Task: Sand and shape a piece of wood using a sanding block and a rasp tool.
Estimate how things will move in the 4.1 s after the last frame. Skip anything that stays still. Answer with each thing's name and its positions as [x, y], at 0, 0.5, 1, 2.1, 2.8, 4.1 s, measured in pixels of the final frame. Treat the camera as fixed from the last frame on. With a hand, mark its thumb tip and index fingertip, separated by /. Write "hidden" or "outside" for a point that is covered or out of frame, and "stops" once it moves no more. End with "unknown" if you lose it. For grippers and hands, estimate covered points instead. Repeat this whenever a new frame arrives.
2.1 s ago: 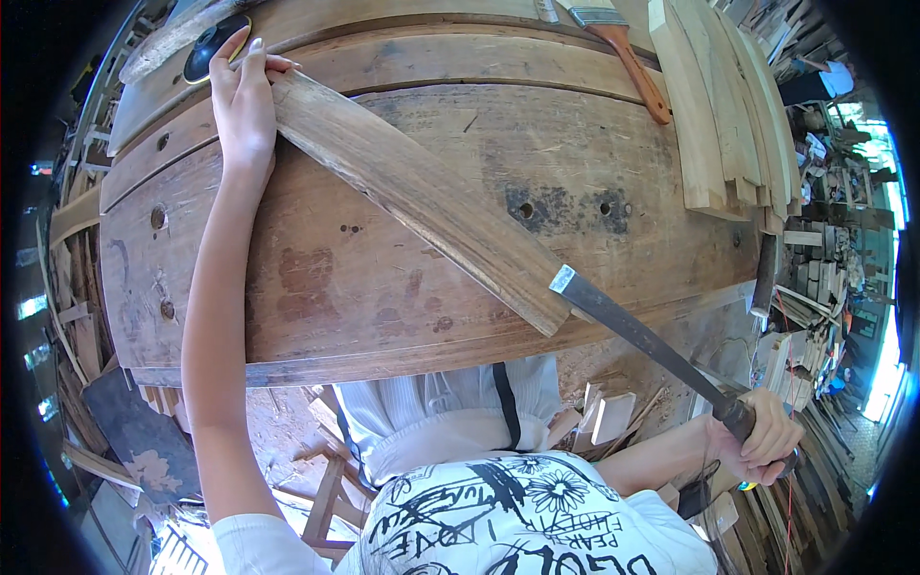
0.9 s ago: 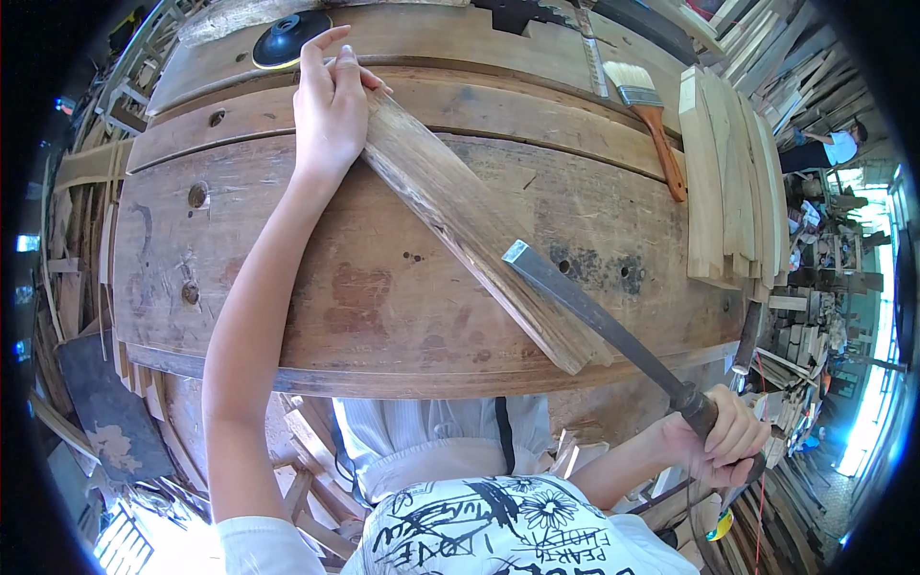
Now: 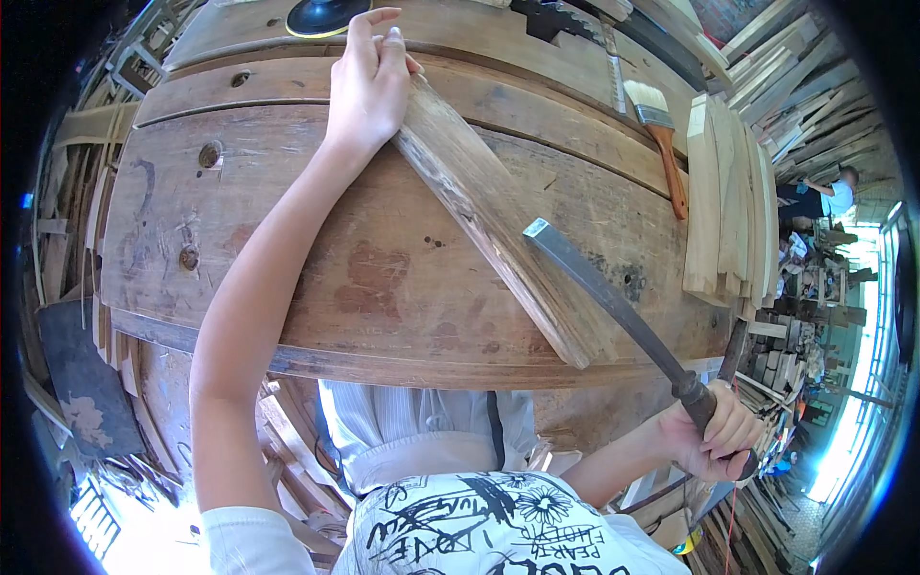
long chisel with dark wooden handle: [647, 341] [632, 297] [604, 262] [619, 270] [609, 246] [654, 325]
left hand: [391, 33]/[394, 13] [377, 28]/[388, 15] [378, 25]/[390, 16] [402, 18]/[410, 10] [400, 24]/[412, 16] [405, 141]/[434, 52]
right hand: [747, 453]/[734, 451] [747, 419]/[732, 420] [734, 398]/[720, 389] [740, 411]/[732, 404] [752, 385]/[742, 382] [771, 430]/[746, 422]

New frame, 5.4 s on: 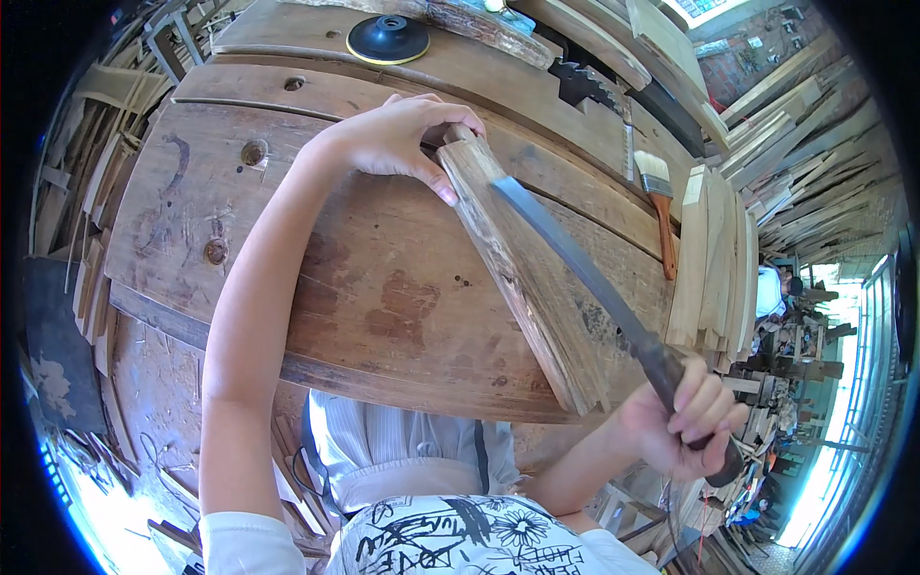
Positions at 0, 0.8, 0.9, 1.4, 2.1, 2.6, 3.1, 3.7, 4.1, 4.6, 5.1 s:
wooden board with tenon ends: [528, 276] [531, 275] [535, 277] [539, 278] [531, 278] [530, 277] [563, 310] stops
long chisel with dark wooden handle: [625, 319] [637, 340] [629, 321] [644, 340] [619, 291] [639, 339] [620, 327] [631, 336] [625, 326] stops
paintbrush with orange handle: [661, 206] [661, 206] [661, 206] [661, 206] [661, 206] [661, 206] [661, 206] [660, 200] [753, 244] [616, 311] [380, 13]
left hand: [449, 203]/[485, 134] [459, 198]/[489, 132] [459, 202]/[491, 133] [466, 202]/[492, 133] [454, 205]/[487, 142] [454, 203]/[487, 135] [603, 217]/[632, 195] [640, 247]/[658, 250] [790, 245]/[790, 231] [643, 220]/[616, 222] outside
right hand: [731, 440]/[722, 434] [738, 457]/[723, 458] [729, 443]/[712, 444] [739, 456]/[723, 456] [729, 403]/[714, 405] [731, 417]/[711, 413] [689, 382]/[680, 375] [684, 370]/[676, 363] stops

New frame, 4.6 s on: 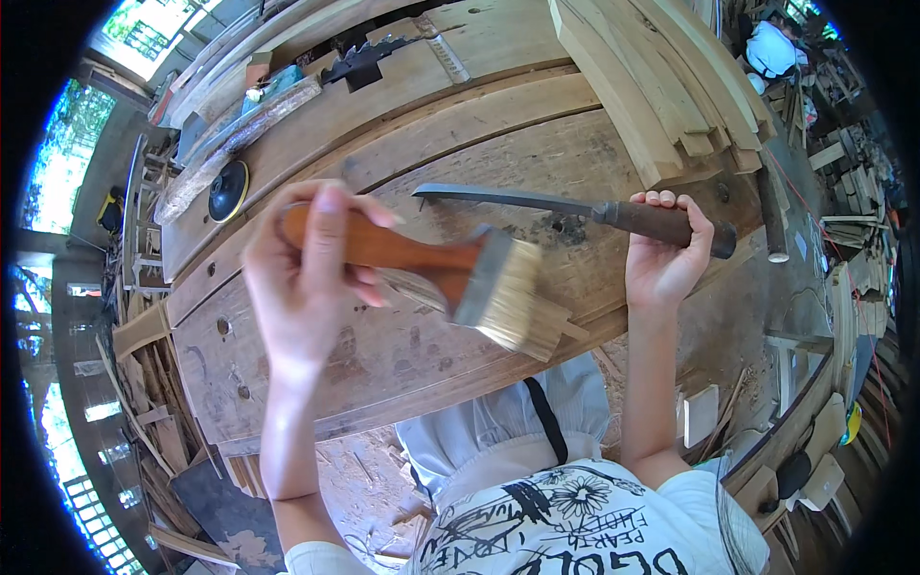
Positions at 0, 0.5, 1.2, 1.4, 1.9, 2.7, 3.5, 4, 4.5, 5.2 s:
wooden board with tenon ends: [424, 292] [424, 292] [424, 292] [424, 292] [424, 292] [429, 274] [413, 312] [432, 284] [433, 275] [424, 276]
long chisel with dark wooden handle: [578, 208] [579, 208] [582, 206] [577, 207] [578, 202] [577, 205] [596, 214] [712, 298] [723, 312] [716, 306]
paintbrush with orange handle: [424, 262] [182, 229] [175, 301] [206, 300] [242, 301] stops
left hand: [333, 189]/[353, 196] [120, 219]/[134, 213] [154, 292]/[153, 285] [213, 316]/[208, 303] [355, 284]/[352, 231] [407, 297]/[441, 241] [386, 327]/[365, 276] [337, 285]/[308, 234] [335, 281]/[301, 230] [335, 285]/[299, 233]
right hand: [695, 206]/[683, 206] [697, 205]/[685, 205] [697, 207]/[685, 205] [698, 205]/[685, 203] [698, 203]/[685, 201] [695, 206]/[685, 204] [731, 222]/[716, 233] [862, 353]/[843, 349] [847, 334]/[832, 342] [843, 323]/[831, 339]

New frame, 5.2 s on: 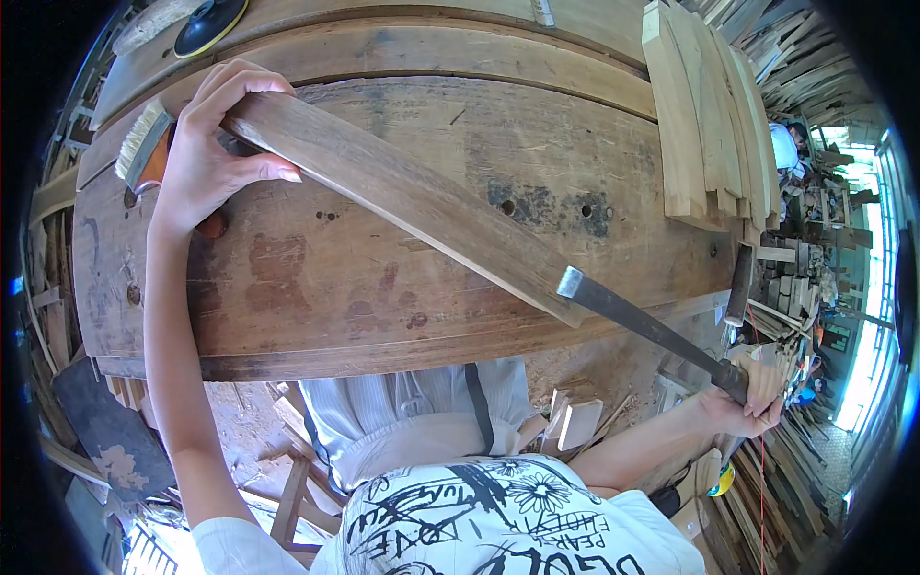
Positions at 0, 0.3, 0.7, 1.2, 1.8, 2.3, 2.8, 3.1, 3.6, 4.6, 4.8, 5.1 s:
wooden board with tenon ends: [417, 201] [422, 200] [420, 195] [420, 189] [419, 189] [405, 183] [407, 178] [410, 168] [409, 169] [417, 168] [418, 172] [415, 182]
long chisel with dark wooden handle: [676, 342] [663, 325] [644, 304] [643, 297] [648, 302] [655, 310] [602, 265] [625, 275] [632, 265] [537, 204] [585, 241] [509, 198]
left hand: [295, 175]/[281, 91] [296, 173]/[284, 92] [303, 172]/[291, 88] [307, 169]/[296, 87] [306, 166]/[295, 87] [292, 164]/[283, 49] [287, 162]/[263, 39] [278, 152]/[268, 48] [273, 154]/[271, 76] [283, 154]/[280, 72] [290, 154]/[288, 75] [292, 160]/[292, 83]
right hand: [784, 400]/[768, 407] [786, 392]/[770, 399] [783, 382]/[766, 390] [783, 384]/[764, 392] [783, 388]/[763, 397] [786, 398]/[767, 404] [772, 370]/[752, 379] [785, 394]/[762, 401] [780, 374]/[758, 381] [735, 319]/[707, 338] [759, 368]/[735, 378] [722, 327]/[695, 343]

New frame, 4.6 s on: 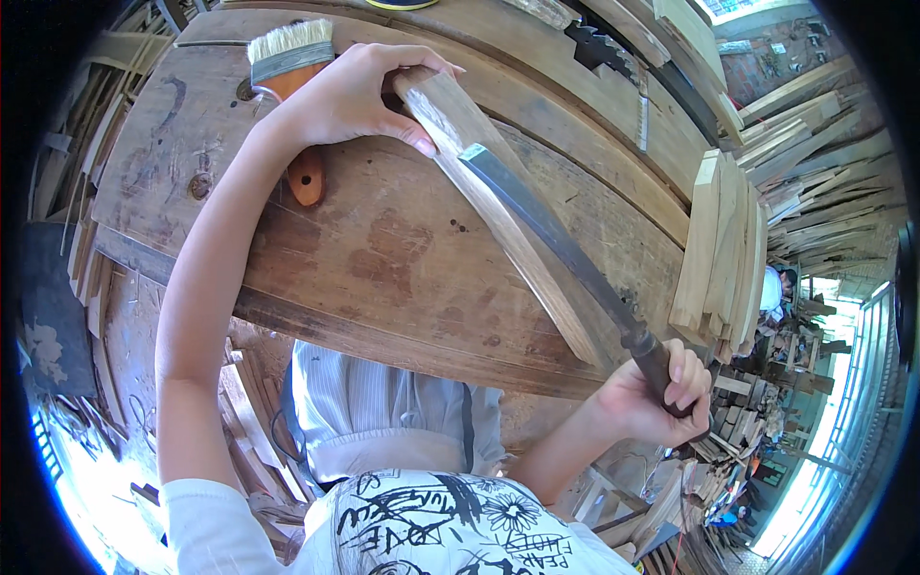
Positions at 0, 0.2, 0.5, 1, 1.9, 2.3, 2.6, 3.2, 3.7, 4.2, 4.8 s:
wooden board with tenon ends: [515, 218] [518, 223] [511, 229] [513, 231] [550, 259] stops
long chisel with dark wooden handle: [597, 285] [620, 323] [584, 273] [636, 332] [636, 319] [630, 308] stops
paintbrush with orange handle: [295, 93] [295, 93] [295, 93] [295, 93] [295, 93] [295, 93] [300, 91] [619, 222] [606, 251] outside [518, 136]
left hand: [418, 148]/[451, 77] [427, 152]/[459, 85] [425, 159]/[457, 94] [424, 168]/[460, 106] [431, 184]/[509, 140] [275, 132]/[301, 118] [279, 135]/[313, 119] [775, 194]/[505, 179] [627, 211]/[601, 245] outside [519, 44]/[500, 97]
right hand: [713, 399]/[690, 410] [723, 435]/[703, 442] [707, 399]/[684, 409] [734, 416]/[719, 419] [699, 382]/[684, 383] [698, 371]/[687, 371] stops

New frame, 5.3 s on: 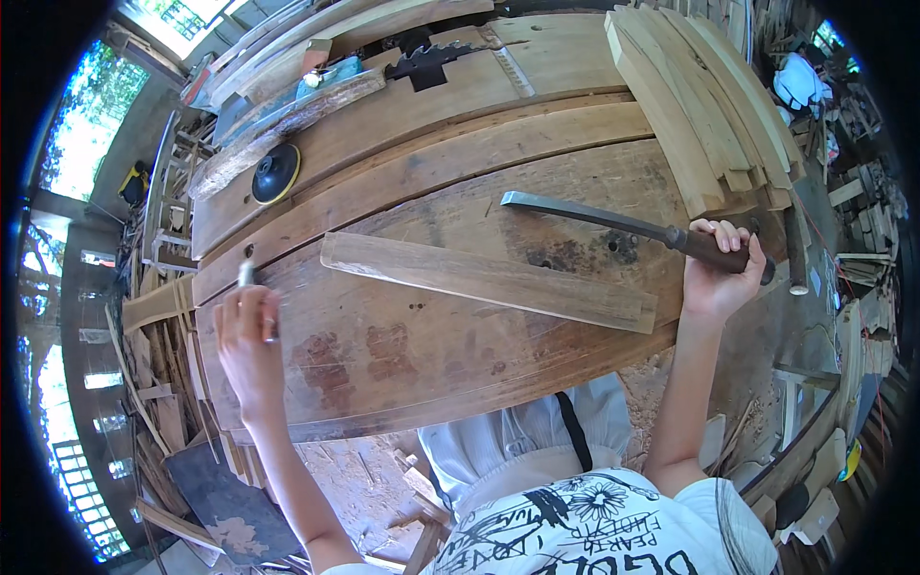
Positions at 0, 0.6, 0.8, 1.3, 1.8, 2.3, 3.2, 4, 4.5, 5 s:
wooden board with tenon ends: [486, 280] [486, 280] [486, 280] [482, 314] [477, 307] [464, 260] [476, 250] stops
long chisel with dark wooden handle: [647, 230] [651, 229] [645, 231] [648, 229] [645, 230] [663, 236] [744, 325] [732, 324] [708, 310] [649, 276]
paintbrush with orange handle: [254, 292] [293, 295] stops
left hand: [265, 304]/[263, 295] [450, 317]/[470, 264] [503, 318]/[535, 258] [492, 353]/[527, 323] [493, 334]/[547, 323] [437, 267]/[445, 253] [342, 191]/[330, 176] [340, 191]/[330, 176] [345, 192]/[332, 176] [355, 196]/[347, 176]
right hand: [758, 240]/[749, 243] [758, 241]/[749, 241] [756, 239]/[748, 242] [758, 241]/[751, 242] [757, 242]/[749, 243] [787, 255]/[772, 262] [855, 375]/[836, 373] [850, 362]/[834, 376] [838, 347]/[824, 363] [806, 329]/[795, 347]

